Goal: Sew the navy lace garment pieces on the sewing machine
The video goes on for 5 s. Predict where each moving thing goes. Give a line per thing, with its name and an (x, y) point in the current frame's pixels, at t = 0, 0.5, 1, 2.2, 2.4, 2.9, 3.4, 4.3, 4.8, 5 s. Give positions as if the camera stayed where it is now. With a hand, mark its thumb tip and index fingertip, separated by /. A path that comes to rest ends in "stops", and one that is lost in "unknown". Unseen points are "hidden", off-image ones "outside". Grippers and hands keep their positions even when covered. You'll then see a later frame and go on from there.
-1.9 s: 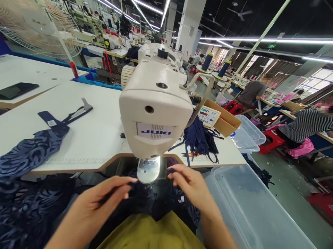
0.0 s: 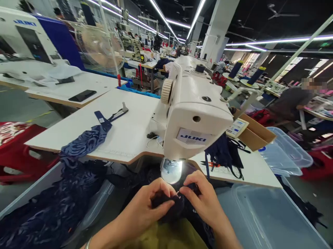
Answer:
navy lace bra garment: (164, 202) (165, 193) (172, 200) (179, 193) (181, 192) (182, 192) (182, 192) (175, 201) (175, 201) (176, 197)
left hand: (173, 200)/(168, 198) (174, 192)/(172, 191) (168, 200)/(173, 197) (162, 186)/(177, 180) (164, 184)/(179, 179) (173, 182)/(178, 172) (166, 183)/(177, 177) (171, 190)/(176, 183) (173, 186)/(172, 182) (168, 185)/(171, 173)
right hand: (181, 189)/(183, 185) (178, 192)/(177, 188) (180, 195)/(180, 198) (179, 168)/(182, 164) (183, 162)/(183, 163) unknown

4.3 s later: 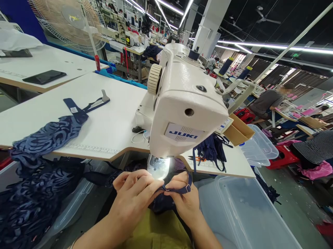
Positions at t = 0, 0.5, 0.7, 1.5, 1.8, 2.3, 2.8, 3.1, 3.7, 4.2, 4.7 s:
navy lace bra garment: (160, 201) (160, 200) (162, 196) (171, 191) (170, 191) (171, 190) (170, 188) (166, 191) (155, 199) (170, 198) (165, 194)
left hand: (156, 189)/(162, 181) (159, 184)/(158, 180) (153, 184)/(157, 171) (161, 179)/(165, 169) (161, 178)/(166, 169) (161, 179)/(166, 175) (158, 180)/(164, 171) (161, 179)/(166, 169) (144, 193)/(154, 190) (152, 203)/(159, 187) (162, 196)/(157, 200)
right hand: (166, 189)/(164, 191) (164, 179)/(168, 186) (165, 171)/(170, 180) (167, 152)/(161, 151) (167, 151)/(160, 146) (167, 150)/(160, 143) (168, 150)/(164, 149) (173, 162)/(172, 165) (159, 197)/(159, 196) (175, 180)/(172, 185) (172, 176)/(171, 183)

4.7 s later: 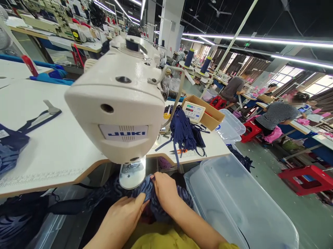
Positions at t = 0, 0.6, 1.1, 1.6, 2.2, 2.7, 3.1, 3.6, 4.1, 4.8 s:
navy lace bra garment: (148, 197) (144, 204) (138, 196) (144, 189) (146, 187) (146, 186) (146, 187) (149, 187) (145, 191) (146, 191)
left hand: (144, 201)/(141, 207) (147, 211)/(145, 185) (124, 189)/(135, 178) (127, 184)/(140, 172) (121, 185)/(136, 170) (121, 184)/(136, 168) (117, 186)/(132, 169) (137, 183)/(137, 169) (129, 193)/(140, 175) (132, 188)/(138, 173)
right hand: (154, 177)/(154, 184) (144, 194)/(142, 195) (137, 173)/(138, 172) (145, 159)/(145, 157) (145, 156)/(142, 157) (144, 156)/(141, 158) (143, 157)/(140, 160) (145, 156)/(143, 157) (145, 161)/(146, 161) (148, 159)/(146, 160)

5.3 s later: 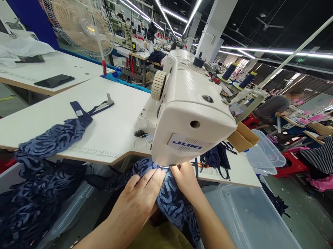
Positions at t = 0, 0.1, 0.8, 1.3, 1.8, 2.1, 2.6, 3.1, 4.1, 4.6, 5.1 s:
navy lace bra garment: (169, 195) (169, 195) (167, 191) (175, 194) (165, 206) (160, 200) (161, 204) (157, 203) (157, 204) (161, 205) (162, 204)
navy shoulder strap: (197, 168) (197, 168) (197, 168) (197, 168) (197, 168) (201, 163) (185, 170) (179, 166) hidden hidden hidden
left hand: (159, 189)/(166, 175) (159, 189)/(166, 175) (151, 189)/(162, 175) (169, 229)/(174, 178) (157, 183)/(160, 180) (153, 185)/(162, 175) (160, 194)/(168, 182) (161, 190)/(166, 182) (165, 188)/(169, 178) (166, 183)/(169, 173) (167, 182)/(169, 171)
right hand: (174, 164)/(172, 163) (174, 163)/(172, 163) (182, 163)/(179, 168) (191, 179)/(190, 178) (199, 170)/(200, 169) (196, 171)/(198, 175) (176, 170)/(178, 170) (171, 168)/(174, 168) (171, 159)/(173, 159) (167, 156)/(165, 155) (167, 154)/(164, 151)

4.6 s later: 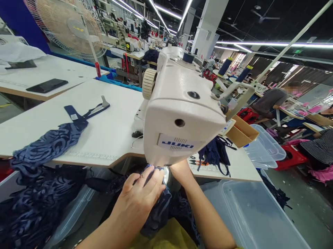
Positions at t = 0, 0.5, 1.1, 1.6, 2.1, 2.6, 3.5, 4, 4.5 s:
navy lace bra garment: (159, 206) (160, 205) (159, 208) (159, 207) (161, 205) (161, 203) (163, 195) (169, 196) (161, 197)
left hand: (163, 183)/(166, 173) (164, 182)/(166, 171) (163, 187)/(163, 172) (163, 188)/(166, 176) (164, 185)/(166, 173) (165, 186)/(166, 172) (160, 192)/(171, 176) unknown
right hand: (164, 156)/(162, 155) (164, 154)/(161, 151) (163, 159)/(156, 157) (163, 156)/(158, 149) (164, 155)/(159, 151) (165, 155)/(160, 146) (166, 184)/(164, 188) (170, 203)/(169, 204) (161, 172)/(163, 173)

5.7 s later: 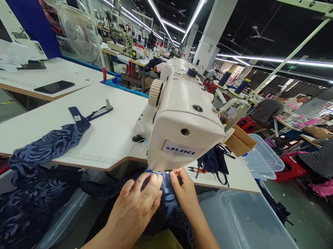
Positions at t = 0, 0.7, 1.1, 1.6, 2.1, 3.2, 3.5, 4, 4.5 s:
navy lace bra garment: (168, 201) (171, 194) (157, 191) (157, 182) (157, 181) (155, 181) (155, 181) (155, 180) (158, 180)
left hand: (160, 189)/(165, 177) (178, 219)/(165, 179) (140, 194)/(146, 178) (151, 197)/(164, 187) (147, 194)/(164, 183) (144, 192)/(162, 180) (145, 193)/(162, 180) (146, 198)/(159, 180) (150, 197)/(163, 183)
right hand: (172, 175)/(171, 177) (193, 186)/(198, 197) (187, 185)/(187, 179) (172, 180)/(168, 172) (169, 173)/(163, 176) (168, 171)/(162, 178) (168, 172)/(160, 174) (169, 171)/(159, 167) (171, 172)/(170, 171)

